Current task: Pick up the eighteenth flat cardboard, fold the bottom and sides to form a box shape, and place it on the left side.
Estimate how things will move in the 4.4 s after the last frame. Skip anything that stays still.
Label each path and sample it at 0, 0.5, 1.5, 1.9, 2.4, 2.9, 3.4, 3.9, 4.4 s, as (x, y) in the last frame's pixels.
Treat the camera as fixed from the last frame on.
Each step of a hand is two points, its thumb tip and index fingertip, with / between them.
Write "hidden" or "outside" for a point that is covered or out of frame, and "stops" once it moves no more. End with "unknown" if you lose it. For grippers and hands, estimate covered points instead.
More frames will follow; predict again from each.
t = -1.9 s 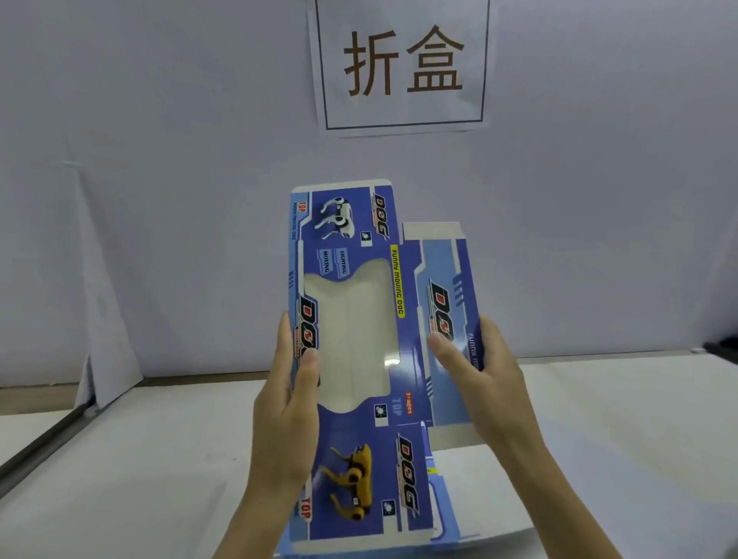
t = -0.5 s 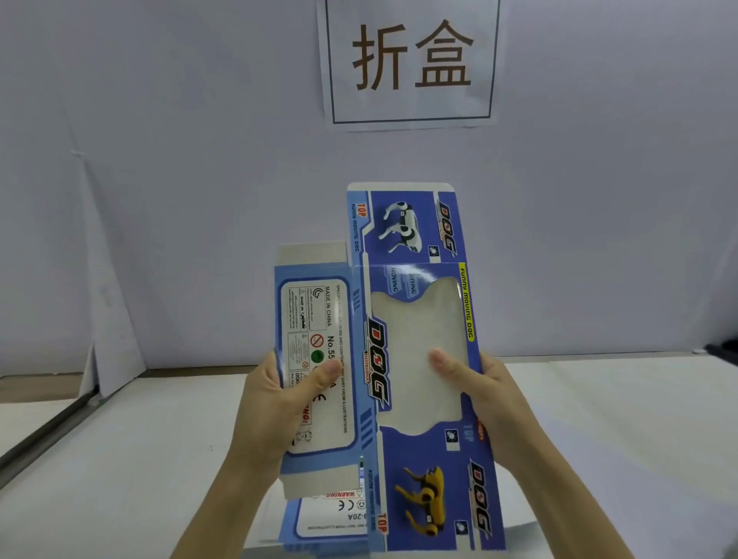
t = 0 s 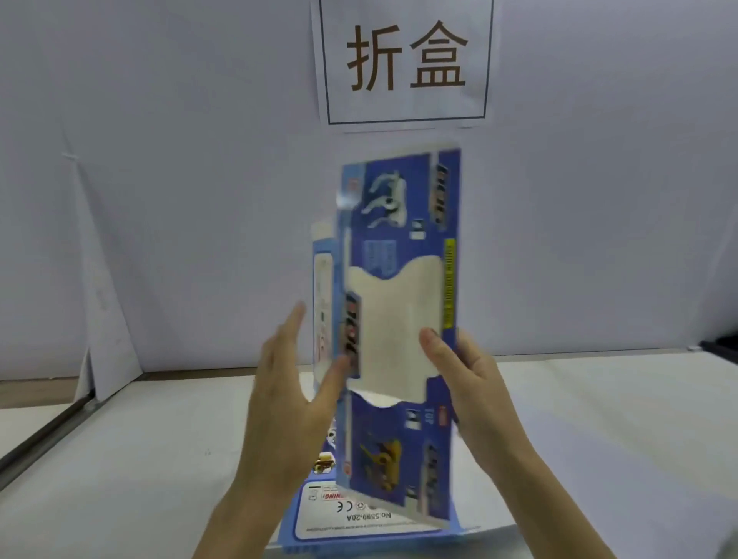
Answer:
blue robot dog toy box: (390, 334) (353, 352) (376, 359) (383, 361) (358, 367) (359, 353) (354, 352) (363, 347) (331, 360)
left hand: (357, 354)/(309, 298) (300, 343)/(303, 329) (369, 438)/(343, 318) (363, 440)/(333, 294) (301, 353)/(311, 375) (347, 370)/(267, 267) (383, 446)/(322, 289) (391, 445)/(306, 267) (397, 438)/(333, 284)
right hand: (422, 333)/(405, 323) (418, 343)/(426, 296) (434, 346)/(416, 343) (451, 342)/(446, 368) (411, 354)/(418, 382) (410, 354)/(411, 357) (509, 292)/(494, 297) (471, 322)/(447, 313) (484, 312)/(488, 273)

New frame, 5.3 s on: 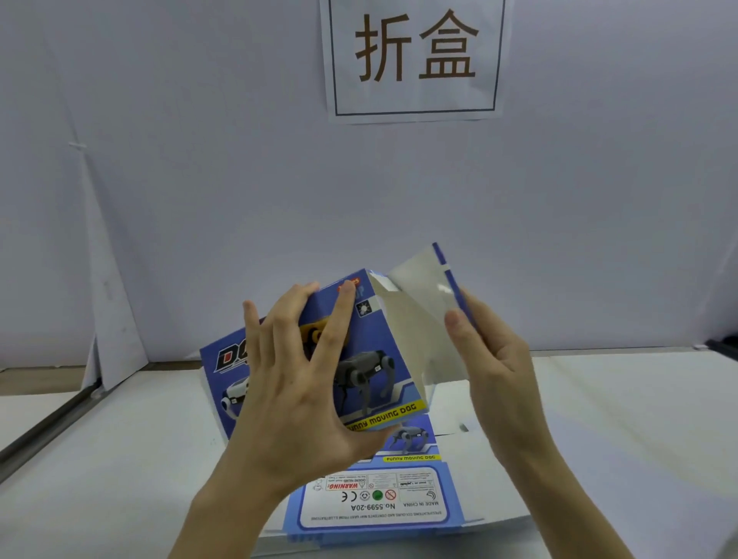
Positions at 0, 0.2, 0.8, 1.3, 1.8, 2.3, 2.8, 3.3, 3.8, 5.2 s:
blue robot dog toy box: (323, 360) (317, 361) (323, 370) (326, 372) (319, 373) (347, 384) (380, 411) (382, 416) (374, 423) (378, 414)
left hand: (411, 420)/(347, 287) (412, 409)/(341, 289) (403, 420)/(342, 292) (416, 427)/(360, 292) (403, 439)/(376, 303) (349, 390)/(318, 332) (373, 421)/(344, 350) (379, 423)/(335, 338) (306, 391)/(298, 333) (367, 456)/(343, 399)
right hand: (446, 308)/(433, 283) (411, 334)/(398, 280) (365, 392)/(377, 289) (384, 383)/(391, 284) (388, 370)/(410, 286) (430, 383)/(419, 348) (428, 316)/(407, 306) (439, 326)/(441, 293) (431, 364)/(424, 322) (380, 269)/(370, 257)

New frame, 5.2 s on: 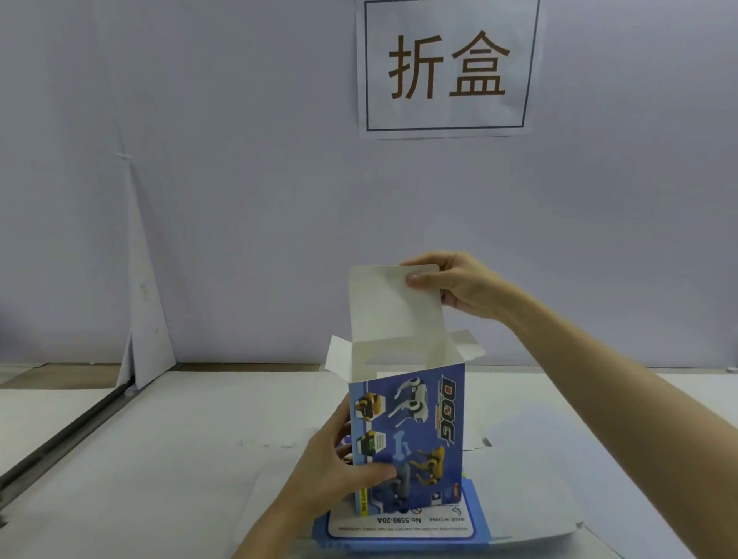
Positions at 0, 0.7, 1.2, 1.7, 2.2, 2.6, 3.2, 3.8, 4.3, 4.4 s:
blue robot dog toy box: (406, 424) (428, 448) (419, 438) (412, 402) (433, 371) (451, 375) (439, 363) (278, 407) (76, 299) (91, 349)
left hand: (395, 466)/(370, 408) (392, 465)/(369, 408) (396, 461)/(369, 402) (371, 393)/(382, 384) (373, 365)/(380, 379) (383, 366)/(383, 344) (371, 359)/(376, 359) (259, 406)/(274, 404) (295, 395)/(306, 385) (313, 410)/(316, 395)
right hand: (410, 282)/(400, 269) (416, 302)/(404, 297) (387, 283)/(383, 269) (414, 392)/(434, 347) (427, 380)/(447, 320) (420, 373)/(449, 316) (428, 383)/(452, 313) (380, 416)/(378, 371) (377, 446)/(367, 416) (387, 453)/(380, 423)

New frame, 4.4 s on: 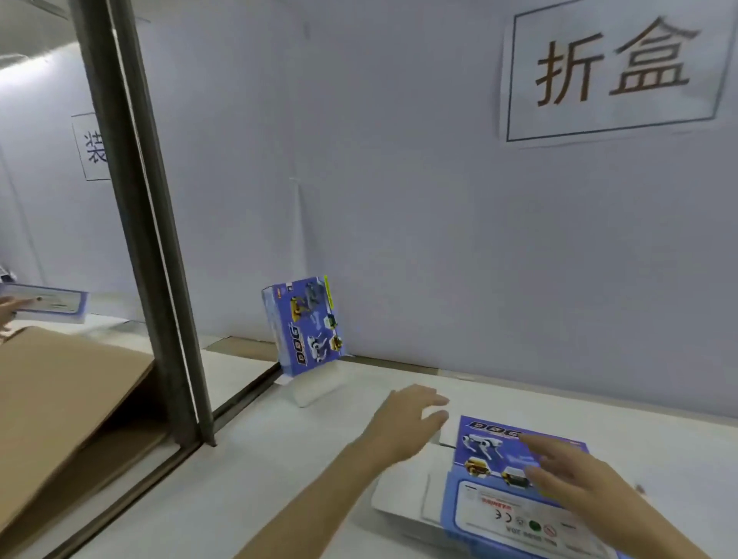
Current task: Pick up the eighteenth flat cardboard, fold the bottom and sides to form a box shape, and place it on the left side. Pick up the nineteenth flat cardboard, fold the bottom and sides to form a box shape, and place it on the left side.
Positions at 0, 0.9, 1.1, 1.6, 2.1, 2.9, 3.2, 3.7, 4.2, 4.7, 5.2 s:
blue robot dog toy box: (306, 326) (203, 325) (131, 315) hidden hidden hidden hidden hidden hidden hidden hidden
blue robot dog toy box: (519, 484) (519, 484) (519, 484) (520, 496) (522, 460) (546, 374) (517, 366) (540, 361) (546, 368) (494, 340) (527, 350)
left hand: (441, 409)/(443, 396) (255, 345)/(257, 333) (362, 358)/(368, 349) (522, 558)/(524, 492) (506, 431)/(516, 429) (519, 345)/(504, 318) (503, 373)/(466, 340) (493, 364)/(482, 340) (497, 355)/(473, 324) (528, 345)/(513, 319) (505, 358)/(480, 320)
right hand: (520, 467)/(511, 436) (495, 470)/(492, 432) (495, 474)/(488, 437) (545, 490)/(520, 474) (643, 376)/(618, 364) (596, 389)/(540, 376) (587, 382)/(566, 379) (610, 376)/(595, 367) (612, 371)/(599, 366) (521, 416)/(519, 347) (613, 372)/(605, 358)

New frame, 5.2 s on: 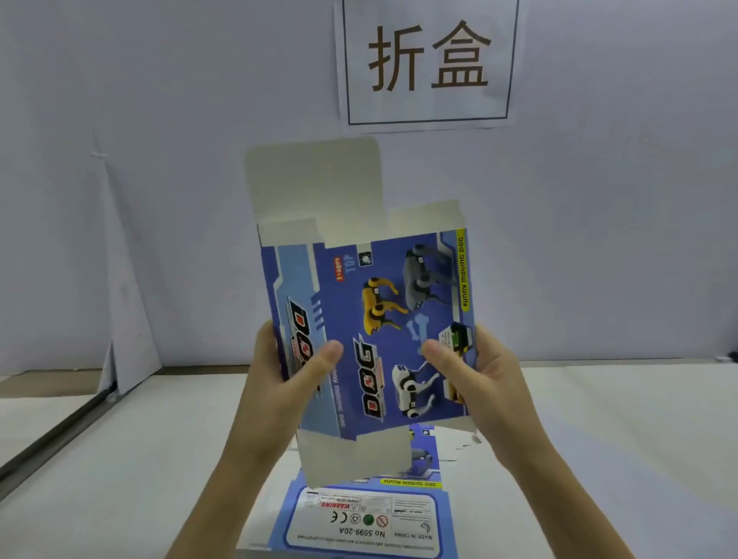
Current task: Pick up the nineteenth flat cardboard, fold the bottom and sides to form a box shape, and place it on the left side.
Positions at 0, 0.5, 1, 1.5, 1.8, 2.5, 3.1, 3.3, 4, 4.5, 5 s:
blue robot dog toy box: (369, 334) (404, 351) (375, 367) (387, 358) (405, 360) (372, 375) (380, 382) (395, 390) (357, 347) (363, 351) (316, 373)
left hand: (334, 350)/(313, 311) (379, 446)/(347, 333) (354, 438)/(327, 339) (358, 429)/(344, 319) (366, 429)/(359, 317) (355, 371)/(344, 357) (333, 358)/(323, 392) (353, 355)/(348, 330) (377, 435)/(313, 287) (374, 445)/(310, 276) (381, 436)/(338, 306)
right hand: (431, 346)/(428, 333) (477, 322)/(444, 303) (430, 351)/(421, 380) (441, 371)/(444, 403) (462, 378)/(455, 400) (432, 373)/(445, 410) (431, 376)/(439, 408) (441, 351)/(441, 357) (490, 304)/(472, 307) (454, 338)/(428, 331) (458, 312)/(430, 296)

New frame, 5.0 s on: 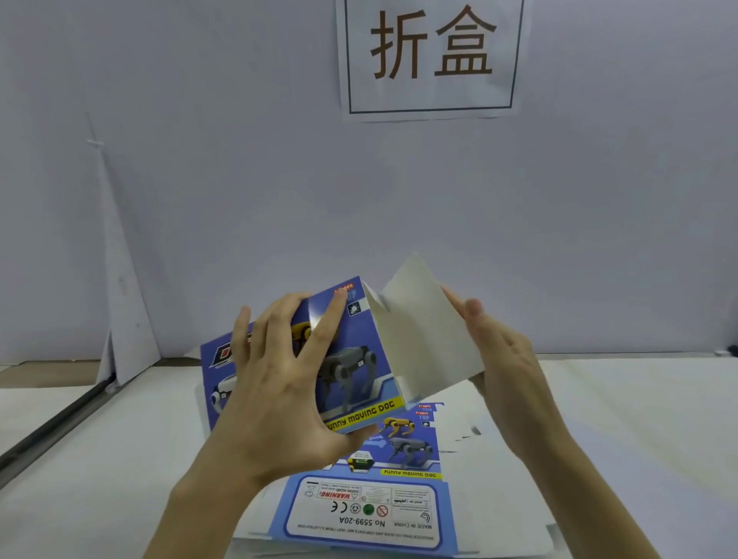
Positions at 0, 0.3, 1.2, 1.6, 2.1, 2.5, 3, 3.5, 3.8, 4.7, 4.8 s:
blue robot dog toy box: (317, 363) (353, 366) (326, 371) (338, 375) (322, 369) (322, 377) (352, 349) (374, 345) (404, 424) (400, 421) (396, 423)
left hand: (382, 427)/(339, 296) (425, 443)/(377, 286) (416, 425)/(374, 290) (425, 439)/(389, 301) (406, 422)/(364, 289) (412, 436)/(376, 298) (415, 431)/(380, 315) (366, 384)/(331, 315) (379, 448)/(358, 361) (384, 445)/(362, 365) (386, 445)/(360, 362)
right hand: (462, 302)/(433, 286) (467, 304)/(409, 311) (424, 318)/(412, 268) (432, 307)/(410, 271) (370, 374)/(386, 280) (367, 393)/(397, 281) (412, 377)/(458, 293) (439, 388)/(434, 330) (457, 322)/(426, 327) (487, 326)/(483, 289) (451, 357)/(435, 325)

